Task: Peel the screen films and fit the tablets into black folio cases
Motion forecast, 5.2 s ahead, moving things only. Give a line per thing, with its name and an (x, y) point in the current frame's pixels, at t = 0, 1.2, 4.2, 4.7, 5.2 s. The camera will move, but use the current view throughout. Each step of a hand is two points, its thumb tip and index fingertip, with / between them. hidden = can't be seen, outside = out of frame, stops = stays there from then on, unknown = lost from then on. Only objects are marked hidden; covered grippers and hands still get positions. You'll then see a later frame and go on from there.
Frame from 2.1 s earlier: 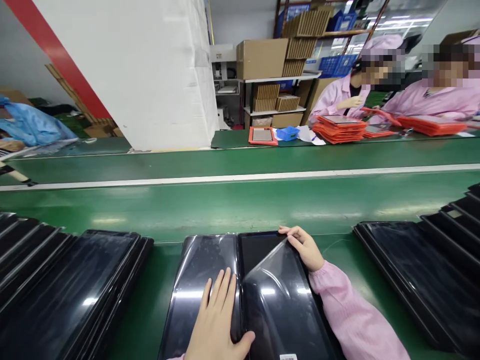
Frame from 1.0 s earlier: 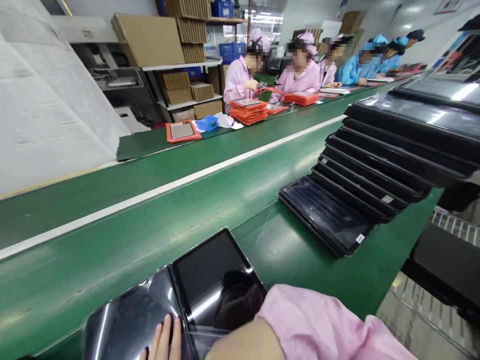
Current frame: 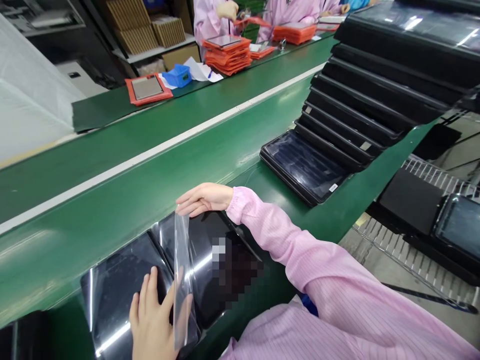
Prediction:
clear screen film with label: (182, 275) (185, 249) (210, 256) (220, 259) (217, 250)
left hand: (181, 296)/(181, 267) (171, 293)/(179, 264) (183, 285)/(163, 264) unknown
right hand: (189, 203)/(174, 205) (195, 190)/(182, 197) (201, 215)/(198, 216) (216, 201)/(208, 193) (232, 200)/(224, 199)

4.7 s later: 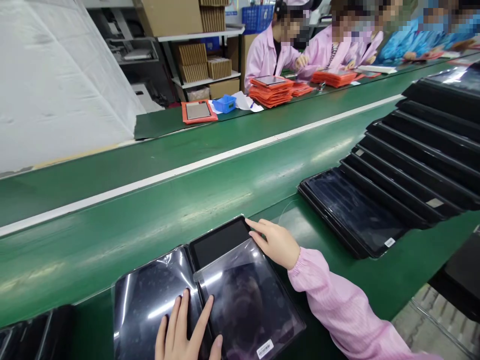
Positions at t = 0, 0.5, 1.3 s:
clear screen film with label: (249, 302) (246, 289) (246, 289)
right hand: (252, 232)/(243, 221) (272, 237)/(261, 231) (237, 232)/(236, 217)

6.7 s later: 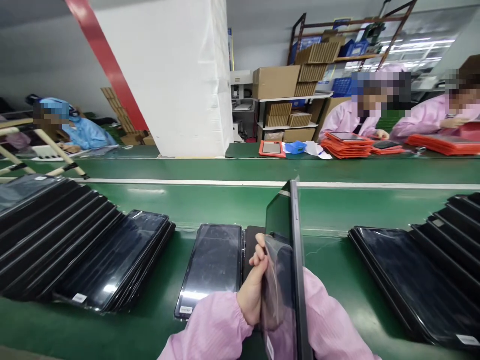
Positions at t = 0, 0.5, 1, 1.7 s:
black tablet with grey back: hidden (293, 277) (356, 276) (266, 275)
clear screen film with label: hidden (291, 283) (346, 298) hidden

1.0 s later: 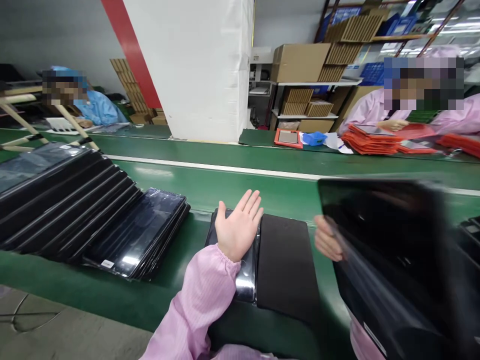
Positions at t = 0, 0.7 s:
black tablet with grey back: (394, 275) (291, 263)
right hand: (312, 215)/(309, 234) (294, 222)/(295, 227)

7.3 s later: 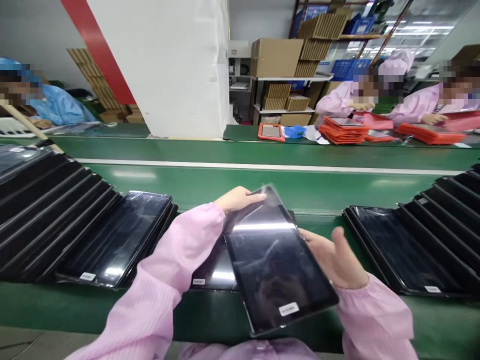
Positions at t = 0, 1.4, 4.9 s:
black tablet with grey back: (276, 260) (223, 252) (260, 209)
black tablet with grey back: (217, 268) hidden (276, 197)
clear screen film with label: (276, 263) (222, 254) (254, 208)
left hand: (271, 197)/(256, 211) (210, 232)/(202, 227) unknown
right hand: (293, 241)/(277, 236) (237, 243)/(247, 246) (270, 199)/(257, 198)

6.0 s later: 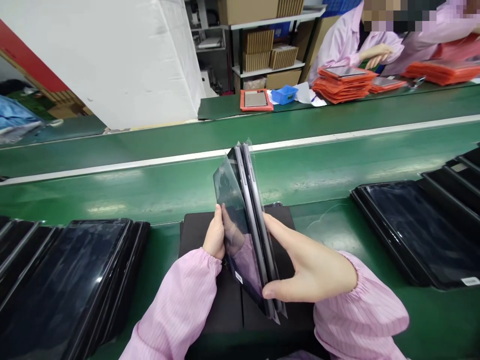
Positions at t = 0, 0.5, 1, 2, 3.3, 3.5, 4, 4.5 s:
right hand: (260, 294)/(244, 204) (266, 299)/(245, 209) (279, 260)/(241, 219) (282, 266)/(249, 215) (269, 262)/(250, 216) (275, 279)/(256, 220) (273, 278)/(255, 218) (272, 264)/(254, 214)

